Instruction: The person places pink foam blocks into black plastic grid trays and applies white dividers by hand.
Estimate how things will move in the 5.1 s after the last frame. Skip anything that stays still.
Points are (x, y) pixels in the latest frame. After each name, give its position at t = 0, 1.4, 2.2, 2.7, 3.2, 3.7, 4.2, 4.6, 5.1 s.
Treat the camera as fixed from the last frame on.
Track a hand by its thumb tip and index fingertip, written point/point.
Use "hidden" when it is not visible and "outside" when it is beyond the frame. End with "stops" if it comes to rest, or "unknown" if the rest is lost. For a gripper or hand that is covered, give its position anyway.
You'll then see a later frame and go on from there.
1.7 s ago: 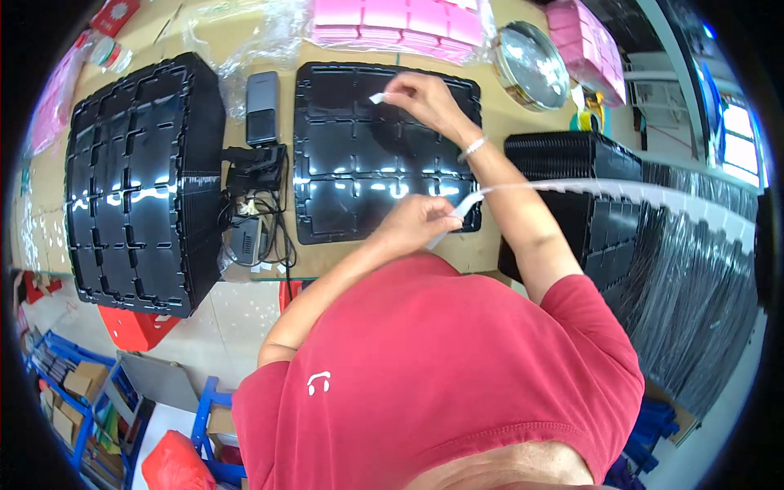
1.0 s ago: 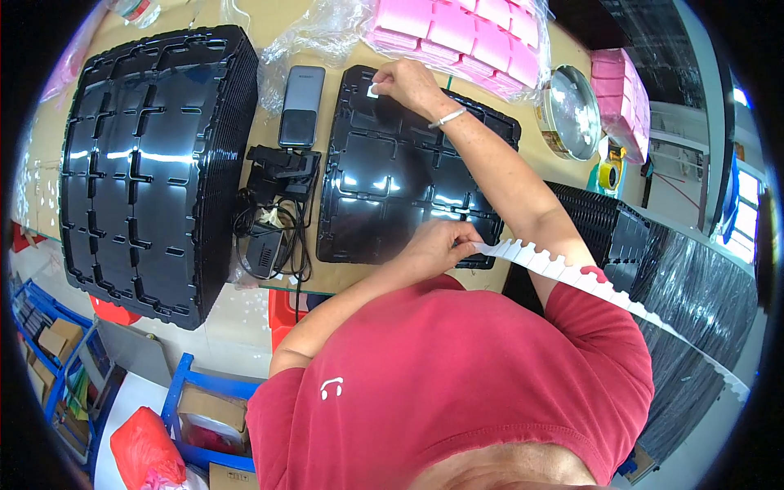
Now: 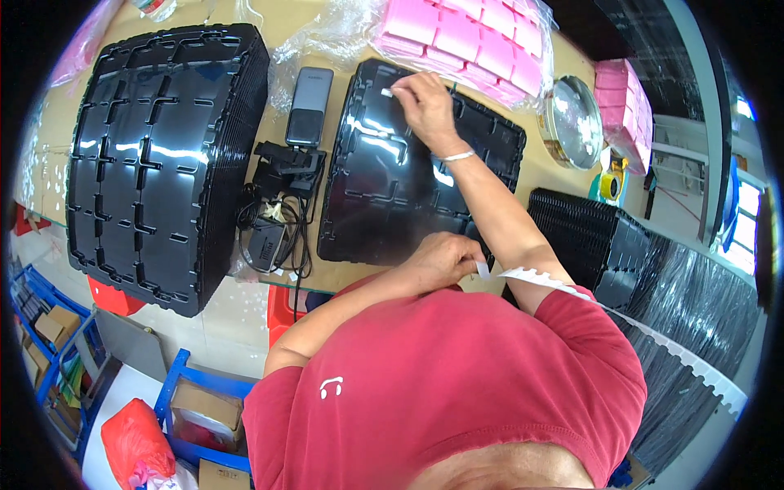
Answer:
long white notched strip of adhesive tabs: (619, 316) (619, 309) (623, 302) (636, 298) (621, 318) (632, 299) (633, 266) (583, 227) (469, 149)
small white adhesive tab: (387, 92) (396, 84) (397, 86) (401, 83) (400, 76) (398, 79) (460, 187) hidden hidden
left hand: (473, 263)/(477, 257) (477, 265)/(475, 261) (481, 255)/(477, 252) (478, 260)/(476, 256) (477, 282)/(476, 276) (479, 270)/(477, 265) (482, 281)/(478, 274) (483, 265)/(476, 262) (405, 209)/(403, 203)
right hand: (396, 91)/(399, 89) (392, 91)/(405, 79) (402, 78)/(403, 78) (420, 70)/(424, 67) (404, 73)/(406, 69) (403, 71)/(408, 72) (465, 188)/(466, 187) (492, 316)/(494, 312) (491, 221)/(498, 211)

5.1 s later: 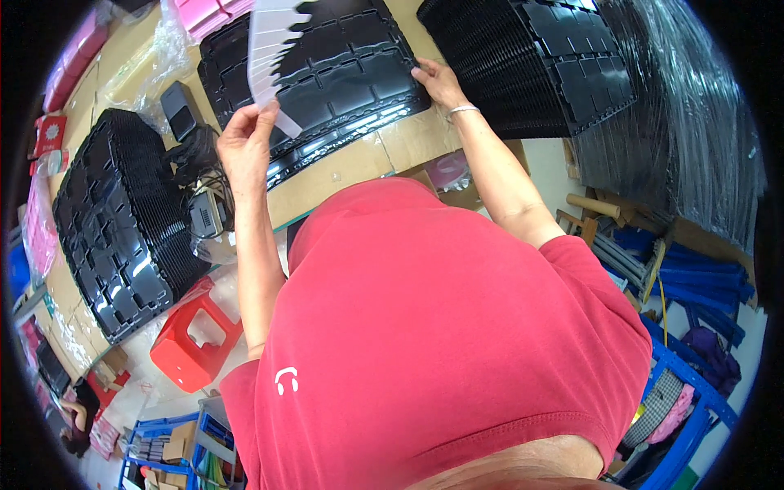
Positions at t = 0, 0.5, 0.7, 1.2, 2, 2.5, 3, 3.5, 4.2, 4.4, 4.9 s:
long white notched strip of adhesive tabs: (276, 24) (305, 33) outside outside outside outside (368, 18) (385, 4) outside outside outside
small white adhesive tab: hidden hidden hidden hidden (362, 110) (383, 107) (408, 95) (400, 97) (402, 103) (402, 102) (410, 93)
left hand: (273, 104)/(272, 102) (266, 118)/(264, 110) (284, 113)/(282, 107) (320, 116)/(317, 111) (357, 113)/(351, 114) (373, 102)/(366, 98) (329, 89)/(330, 83) (331, 92)/(331, 88) (345, 92)/(344, 89) (351, 89)/(349, 86) (359, 92)/(356, 92)
right hand: (413, 68)/(417, 57) (420, 82)/(423, 71) (429, 78)/(434, 70) (423, 77)/(423, 66) (369, 95)/(368, 88) (392, 116)/(398, 112) (413, 87)/(412, 85) (400, 93)/(399, 87) (402, 97)/(402, 91) (402, 94)/(403, 91) (420, 94)/(422, 90)

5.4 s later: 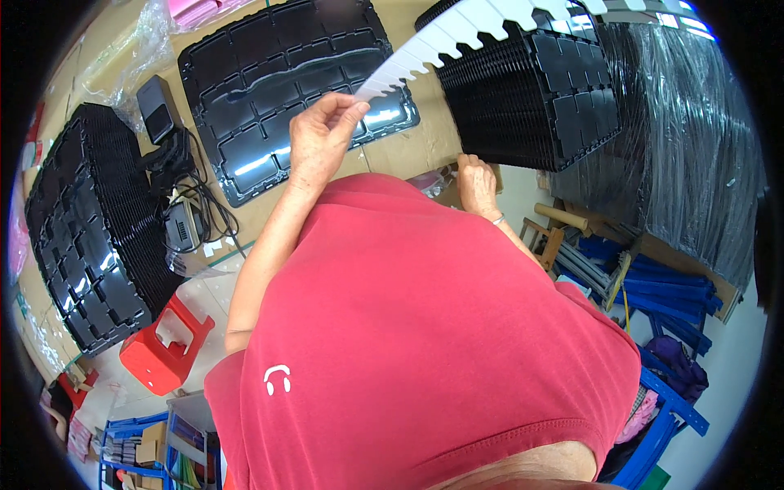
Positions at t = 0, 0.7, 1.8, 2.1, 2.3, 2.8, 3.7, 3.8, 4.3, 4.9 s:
long white notched strip of adhesive tabs: (490, 15) outside (517, 25) (519, 45) (558, 60) (585, 89) (599, 92) (585, 76) (524, 52) outside
small white adhesive tab: hidden hidden (256, 171) (259, 166) (258, 169) (260, 168) (258, 170) (266, 179) (309, 126) hidden
left hand: (362, 107)/(356, 106) (361, 105)/(353, 105) (379, 154)/(378, 148) (362, 150)/(360, 145) (368, 152)/(366, 146) (376, 160)/(375, 159) (371, 158)/(373, 156) (371, 154)/(373, 151) (361, 142)/(360, 135) (320, 73)/(315, 52)
right hand: (461, 168)/(459, 163) (386, 99)/(388, 92) (255, 161)/(254, 157) (250, 156)/(247, 153) (255, 165)/(250, 151) (261, 164)/(257, 150) (261, 165)/(259, 161) (270, 170)/(266, 167) (321, 123)/(325, 114) (370, 108)/(363, 101)

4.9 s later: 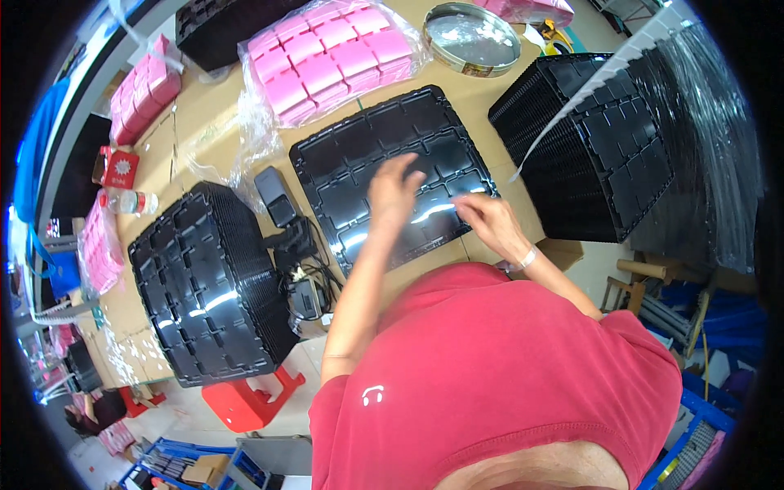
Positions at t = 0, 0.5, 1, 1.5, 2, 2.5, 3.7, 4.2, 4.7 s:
pink slotted foam sheet: (328, 51) (328, 51) (328, 51) (322, 49) (335, 56) (377, 136) (389, 174) (389, 169) (388, 167)
left hand: (420, 175)/(413, 155) (313, 120)/(302, 105) (320, 101)/(307, 81) (329, 102)/(312, 73) (338, 108)/(295, 78) (351, 203)/(354, 178) (349, 248)/(349, 232) (346, 243)/(346, 225) (341, 238)/(340, 220)
right hand: (465, 206)/(458, 199) (375, 74)/(361, 57) (371, 79)/(360, 64) (362, 66)/(364, 60) (389, 77)/(386, 71) (447, 169)/(450, 153) (459, 197)/(452, 187) (458, 193)/(452, 185) (455, 188)/(449, 180)

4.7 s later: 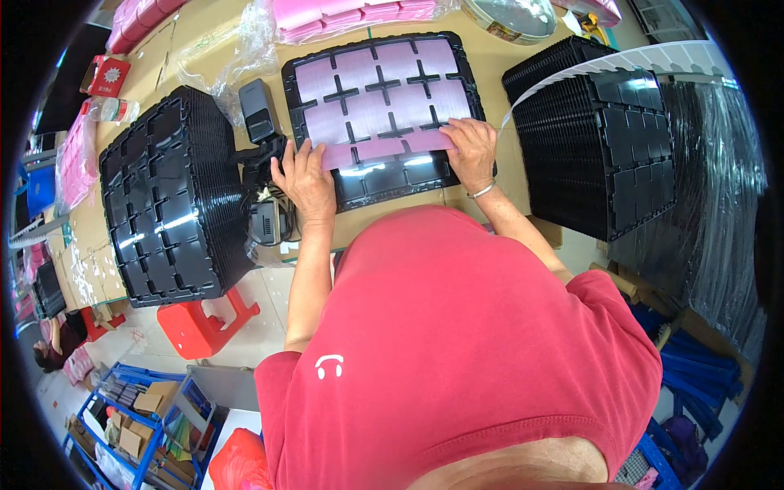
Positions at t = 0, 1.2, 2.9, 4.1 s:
pink slotted foam sheet: (383, 100) (387, 119) stops
left hand: (317, 165)/(320, 145) (389, 197)/(390, 165) (382, 200)/(383, 168) (341, 212)/(334, 193)
right hand: (449, 138)/(445, 128) (419, 190)/(417, 154) (460, 188)/(463, 161) unknown

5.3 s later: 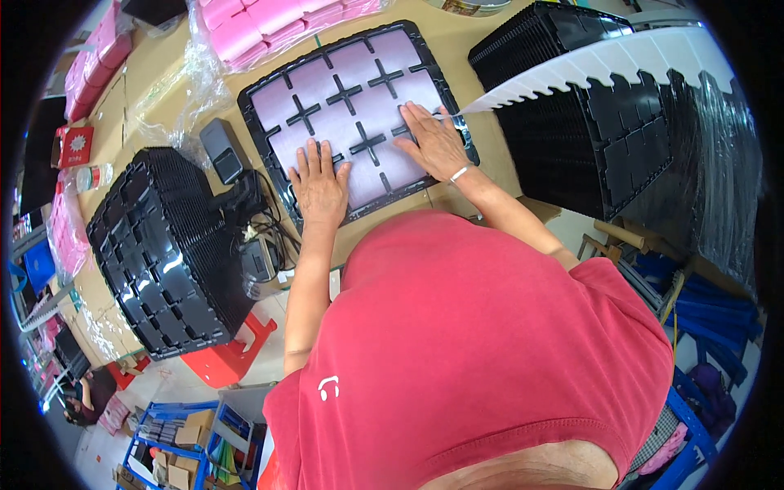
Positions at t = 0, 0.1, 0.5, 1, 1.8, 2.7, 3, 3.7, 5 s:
left hand: (348, 170)/(325, 144) (348, 163)/(320, 141) (342, 159)/(320, 138) (342, 161)/(323, 142) (339, 155)/(318, 133) (329, 103)/(301, 84) (319, 100)/(294, 81) (306, 113)/(272, 102) (310, 131)/(282, 116)
right hand: (398, 144)/(407, 108) (394, 136)/(406, 100) (390, 121)/(400, 85) (376, 92)/(387, 58) (374, 92)/(382, 55) (334, 99)/(338, 61) (329, 99)/(336, 60) (309, 124)/(307, 86) (333, 92)/(340, 59)

